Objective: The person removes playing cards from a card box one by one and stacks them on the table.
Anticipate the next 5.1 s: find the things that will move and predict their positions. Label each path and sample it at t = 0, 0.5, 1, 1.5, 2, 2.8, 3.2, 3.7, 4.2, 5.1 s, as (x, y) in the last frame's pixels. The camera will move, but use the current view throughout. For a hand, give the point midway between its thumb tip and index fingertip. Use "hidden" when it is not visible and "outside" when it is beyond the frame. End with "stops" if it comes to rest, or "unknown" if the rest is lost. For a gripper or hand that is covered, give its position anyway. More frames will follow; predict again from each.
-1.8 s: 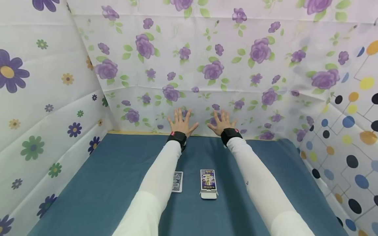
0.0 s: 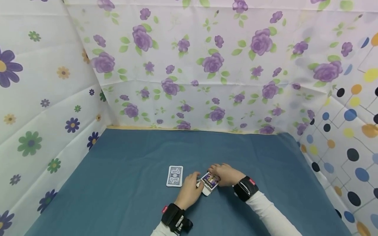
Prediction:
purple card box: (209, 182) (212, 182) (213, 175) (214, 172) (218, 170) (218, 172) (216, 173) (217, 174) (216, 173) (214, 172)
blue-backed playing card: hidden hidden hidden hidden (207, 168) (171, 172) (174, 174) (175, 176) (175, 176) (177, 172)
left hand: (199, 177) (200, 181) (201, 176) (200, 172) (188, 167) (166, 159) (168, 162) (171, 163) (170, 163) (200, 171)
right hand: (210, 176) (211, 180) (211, 174) (211, 171) (214, 169) (214, 170) (212, 173) (213, 174) (212, 173) (210, 170)

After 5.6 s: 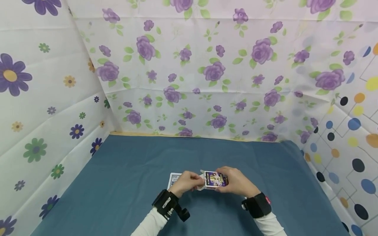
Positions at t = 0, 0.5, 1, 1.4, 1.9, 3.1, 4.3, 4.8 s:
blue-backed playing card: hidden (202, 180) (200, 179) (192, 173) (173, 174) (175, 181) stops
left hand: (202, 180) (201, 180) (197, 177) (183, 171) (165, 167) (170, 170) (168, 169) (198, 177)

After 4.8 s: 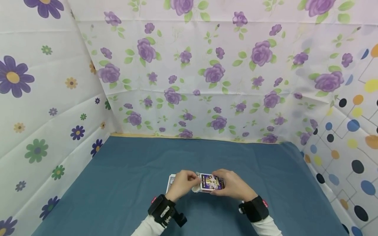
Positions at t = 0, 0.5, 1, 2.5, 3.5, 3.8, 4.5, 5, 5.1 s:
blue-backed playing card: hidden hidden (202, 181) (175, 182) stops
left hand: (198, 178) (199, 183) (194, 179) (167, 171) (169, 172) (174, 168) (202, 179) (201, 182) (199, 182)

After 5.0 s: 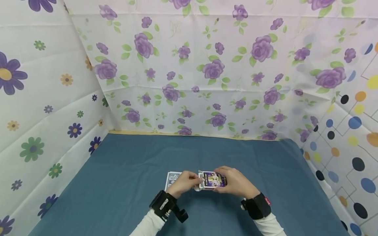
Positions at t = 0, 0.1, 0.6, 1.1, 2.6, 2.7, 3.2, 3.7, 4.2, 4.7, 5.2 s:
blue-backed playing card: (201, 180) (200, 179) (199, 179) (189, 175) (171, 182) (171, 183) (171, 184) (168, 186) stops
left hand: (199, 180) (198, 180) (197, 178) (179, 170) (171, 169) (171, 169) (170, 167) (192, 175) (199, 181) (199, 182) (189, 180)

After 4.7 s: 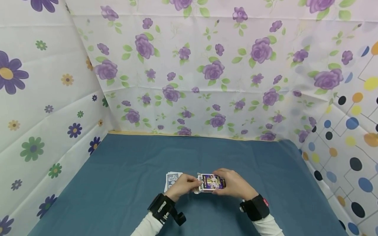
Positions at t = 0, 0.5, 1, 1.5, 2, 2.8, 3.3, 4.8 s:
blue-backed playing card: (200, 182) (196, 181) (186, 177) (175, 178) (172, 182) (172, 182) (171, 186) (171, 186)
left hand: (199, 182) (189, 180) (175, 172) (167, 167) (167, 169) (168, 169) (184, 171) (194, 184)

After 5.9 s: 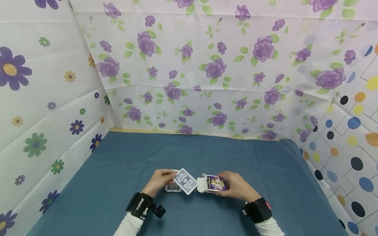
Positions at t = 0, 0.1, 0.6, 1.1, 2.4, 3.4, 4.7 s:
blue-backed playing card: (185, 181) (183, 181) (172, 181) (173, 180) (173, 180) (173, 175) (173, 175)
left hand: (175, 171) (172, 171) (168, 167) (168, 167) (169, 165) (199, 180) (191, 181)

